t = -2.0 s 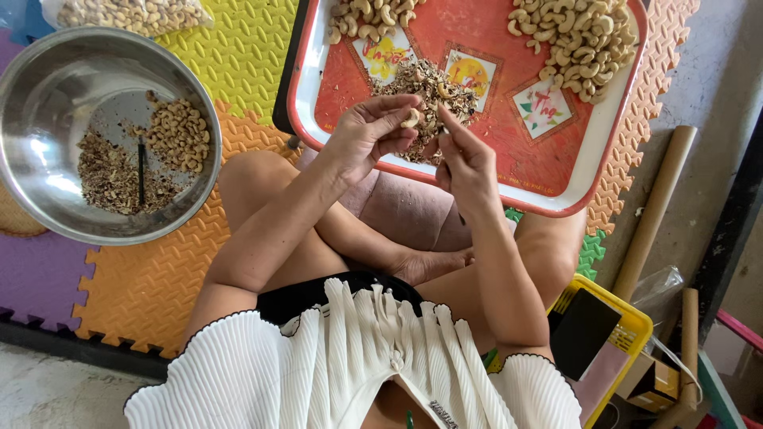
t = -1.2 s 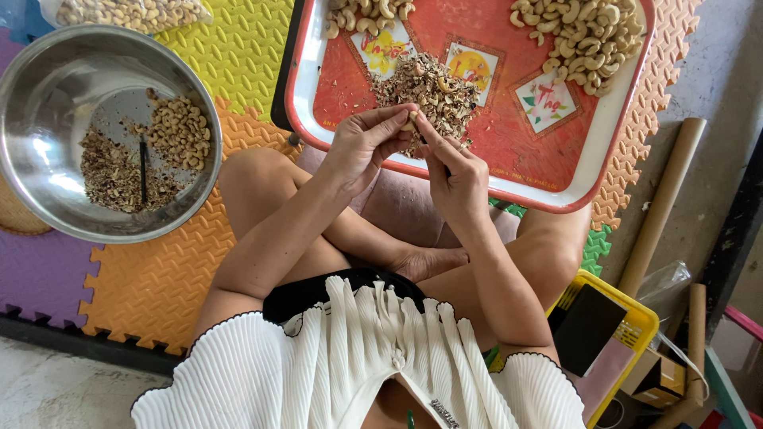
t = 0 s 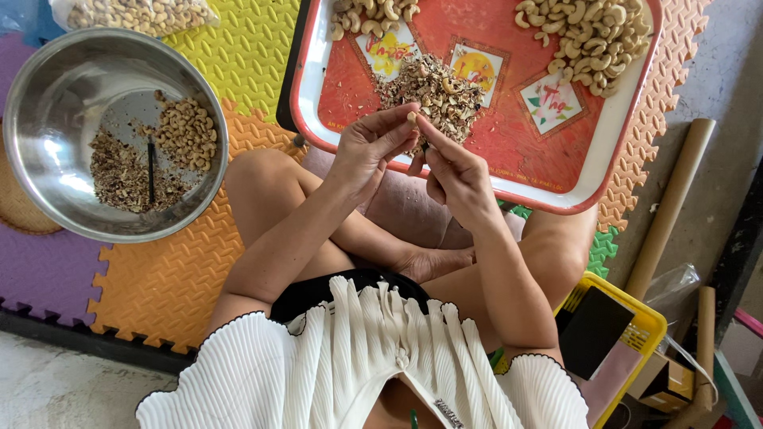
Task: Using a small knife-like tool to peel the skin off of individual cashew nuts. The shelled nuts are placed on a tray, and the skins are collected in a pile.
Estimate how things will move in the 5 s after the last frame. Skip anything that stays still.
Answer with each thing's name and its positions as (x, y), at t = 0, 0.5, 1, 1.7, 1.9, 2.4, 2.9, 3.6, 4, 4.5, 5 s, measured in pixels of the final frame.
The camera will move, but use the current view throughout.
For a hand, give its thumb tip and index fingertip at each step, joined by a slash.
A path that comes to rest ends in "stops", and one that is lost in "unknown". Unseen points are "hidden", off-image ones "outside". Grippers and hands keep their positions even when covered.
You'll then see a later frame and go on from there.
small black-handled peeling knife: (434, 167) (433, 170) (435, 146) (425, 146) (430, 145) (426, 144) (424, 144) (427, 144) (431, 135) (430, 132) (436, 141)
left hand: (411, 124)/(413, 108) (403, 113)/(407, 103) (409, 114)/(412, 106) (408, 116)/(415, 109) (410, 115)/(416, 110) (416, 109)/(419, 105) stops
right hand: (429, 154)/(420, 120) (433, 150)/(425, 116) (437, 153)/(434, 121) (423, 150)/(425, 116) (427, 148)/(424, 118) (430, 148)/(434, 105) (426, 150)/(432, 106) (429, 149)/(436, 104) (429, 138)/(432, 98) (434, 139)/(429, 101) (434, 137)/(424, 101)

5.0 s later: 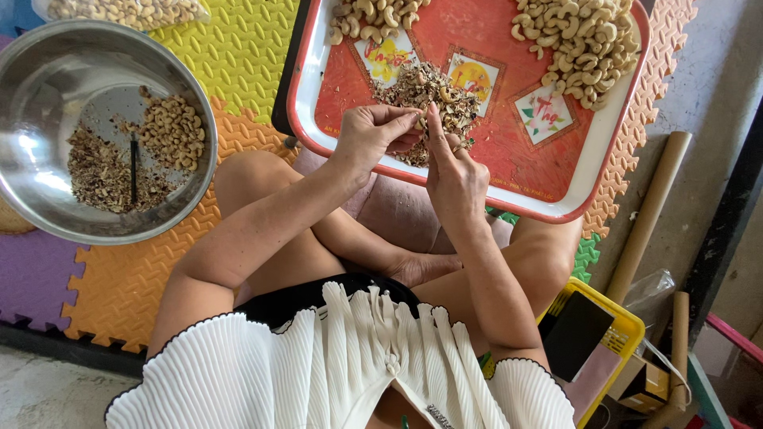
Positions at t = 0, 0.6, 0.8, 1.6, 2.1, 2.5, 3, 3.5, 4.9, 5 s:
small black-handled peeling knife: (436, 151) (442, 161) (447, 175) (434, 157) (444, 166) (452, 173) (439, 179) (427, 150) (433, 165) (435, 163)
cashew nut: (422, 118) (417, 117) (417, 111) (410, 131) (416, 131) (417, 123) (416, 120) (415, 123) (406, 144) (407, 142)
left hand: (417, 114)/(418, 112) (414, 113)/(416, 103) (413, 115)/(417, 102) (406, 125)/(410, 120) (412, 126)/(413, 121) (414, 118)/(419, 113) (409, 117)/(413, 107) (409, 123)/(415, 112) (405, 140)/(412, 133) (404, 140)/(412, 132)
right hand: (434, 146)/(426, 111) (446, 143)/(459, 99) (442, 147)/(444, 107) (426, 156)/(421, 118) (436, 150)/(422, 119) (449, 140)/(446, 113) (433, 154)/(424, 118) (426, 158)/(426, 122) (417, 157)/(412, 130) (420, 154)/(414, 131)

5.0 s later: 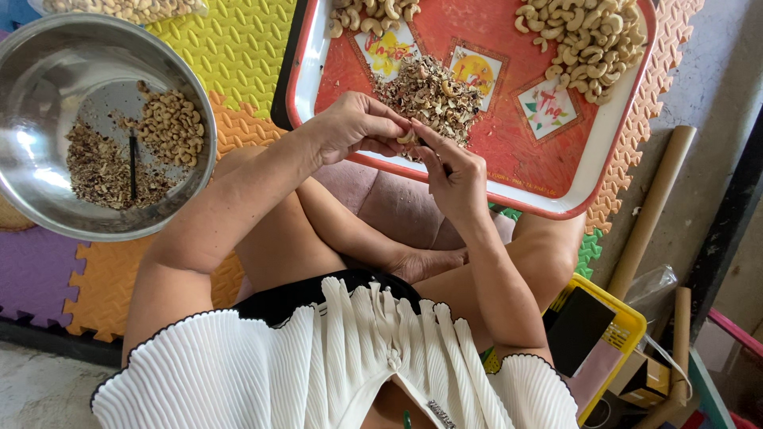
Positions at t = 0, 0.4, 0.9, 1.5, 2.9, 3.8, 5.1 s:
small black-handled peeling knife: (434, 157) (429, 141) (425, 142) (422, 142) (443, 162) (432, 138) (455, 131)
cashew nut: (407, 136) (411, 119) (416, 119) (412, 121) (414, 123) (423, 105) (426, 94)
left hand: (403, 134)/(411, 125) (406, 123)/(412, 110) (411, 121)/(416, 111) (409, 125)/(414, 114) (411, 125)/(416, 114) (420, 112)/(423, 100) (421, 96)/(419, 84)
right hand: (420, 149)/(413, 124) (429, 147)/(436, 105) (423, 147)/(423, 111) (417, 150)/(419, 114) (435, 141)/(428, 109) (430, 146)/(434, 114) (453, 144)/(453, 109)

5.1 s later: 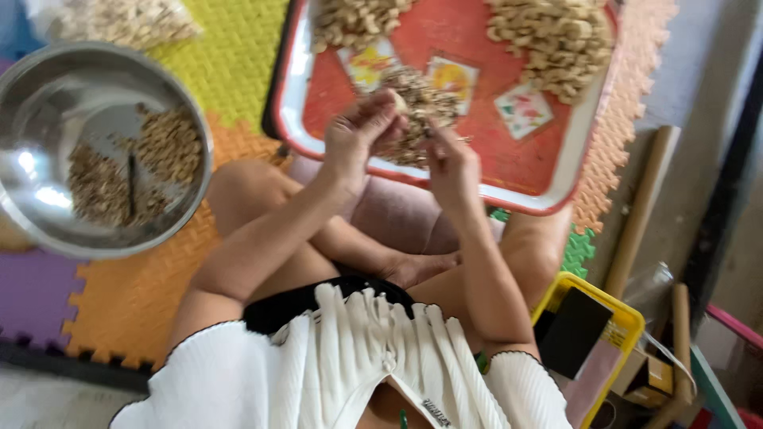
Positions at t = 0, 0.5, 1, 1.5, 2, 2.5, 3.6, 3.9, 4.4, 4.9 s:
small black-handled peeling knife: (430, 137) (418, 156) (443, 148) (435, 143) (399, 165) (394, 167) (389, 161) (396, 153) (404, 153) (398, 148)
cashew nut: hidden hidden hidden hidden (381, 149) (381, 148) (380, 143) (386, 137) (386, 124) (383, 133)
right hand: (430, 150)/(426, 117) (413, 159)/(417, 131) (438, 155)/(441, 125) (434, 152)/(433, 126) (402, 172)/(394, 140) (398, 175)/(391, 143) (390, 170)/(387, 139) (397, 162)/(394, 134) (405, 158)/(405, 119) (396, 155)/(394, 127)

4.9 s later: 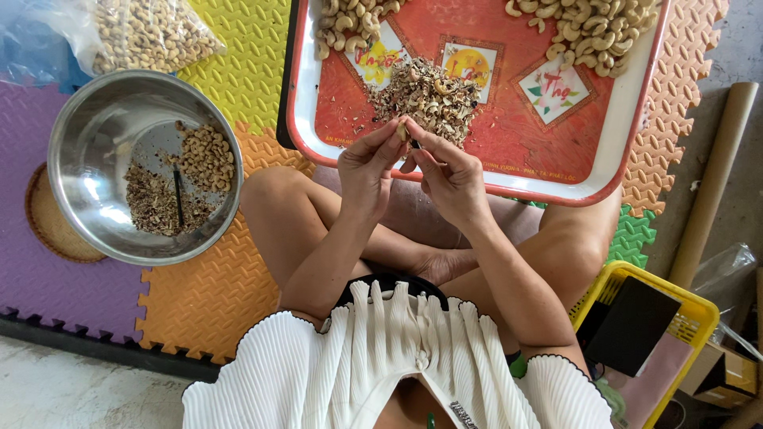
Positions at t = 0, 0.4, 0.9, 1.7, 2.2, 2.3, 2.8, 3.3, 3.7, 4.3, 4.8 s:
small black-handled peeling knife: (415, 144) (422, 141) (420, 144) (423, 150) (430, 133) (449, 164) (413, 145) stops
cashew nut: (402, 127) (408, 117) (410, 123) (408, 121) (409, 117) (401, 111) (403, 114) stops
left hand: (395, 139)/(391, 122) (400, 128)/(395, 113) (405, 137)/(395, 130) (401, 135)/(393, 117) (402, 127)/(397, 112) (397, 124)/(388, 100) (390, 124)/(392, 109) (392, 124)/(396, 110) (390, 123)/(396, 110) (389, 122)/(396, 111) (395, 118)/(400, 107)
right hand: (414, 152)/(410, 123) (423, 150)/(422, 111) (420, 154)/(418, 116) (419, 148)/(421, 111) (430, 134)/(425, 104) (444, 127)/(452, 87) (415, 154)/(415, 112) (414, 154)/(416, 107) (412, 153)/(415, 106) (411, 154)/(414, 107) (417, 151)/(418, 107)

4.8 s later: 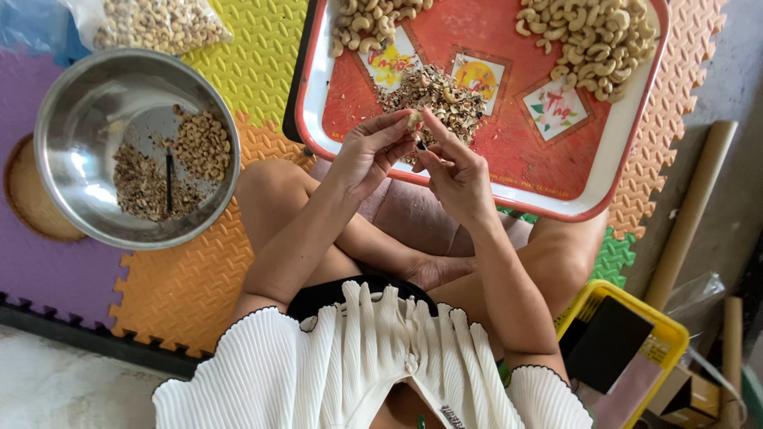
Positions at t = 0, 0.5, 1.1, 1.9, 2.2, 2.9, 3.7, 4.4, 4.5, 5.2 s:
small black-handled peeling knife: (422, 145) (430, 133) (441, 146) (421, 143) (426, 139) (426, 140) (427, 141) (429, 140) (438, 152) (432, 146)
cashew nut: (415, 120) (422, 113) (417, 109) (414, 112) (420, 112) (427, 110) (419, 114) (416, 109) (418, 110) (423, 121)
left hand: (404, 122)/(410, 112) (413, 114)/(415, 107) (406, 114)/(407, 101) (403, 117)/(410, 105) (408, 116)/(410, 104) (422, 116)/(419, 107) (410, 117)/(415, 104) stops
right hand: (424, 155)/(430, 113) (429, 139)/(431, 104) (436, 144)/(442, 99) (422, 151)/(427, 106) (427, 145)/(432, 103) (443, 134)/(436, 98) (427, 150)/(427, 111) (428, 144)/(425, 109) (430, 145)/(424, 113) (435, 154)/(438, 111)

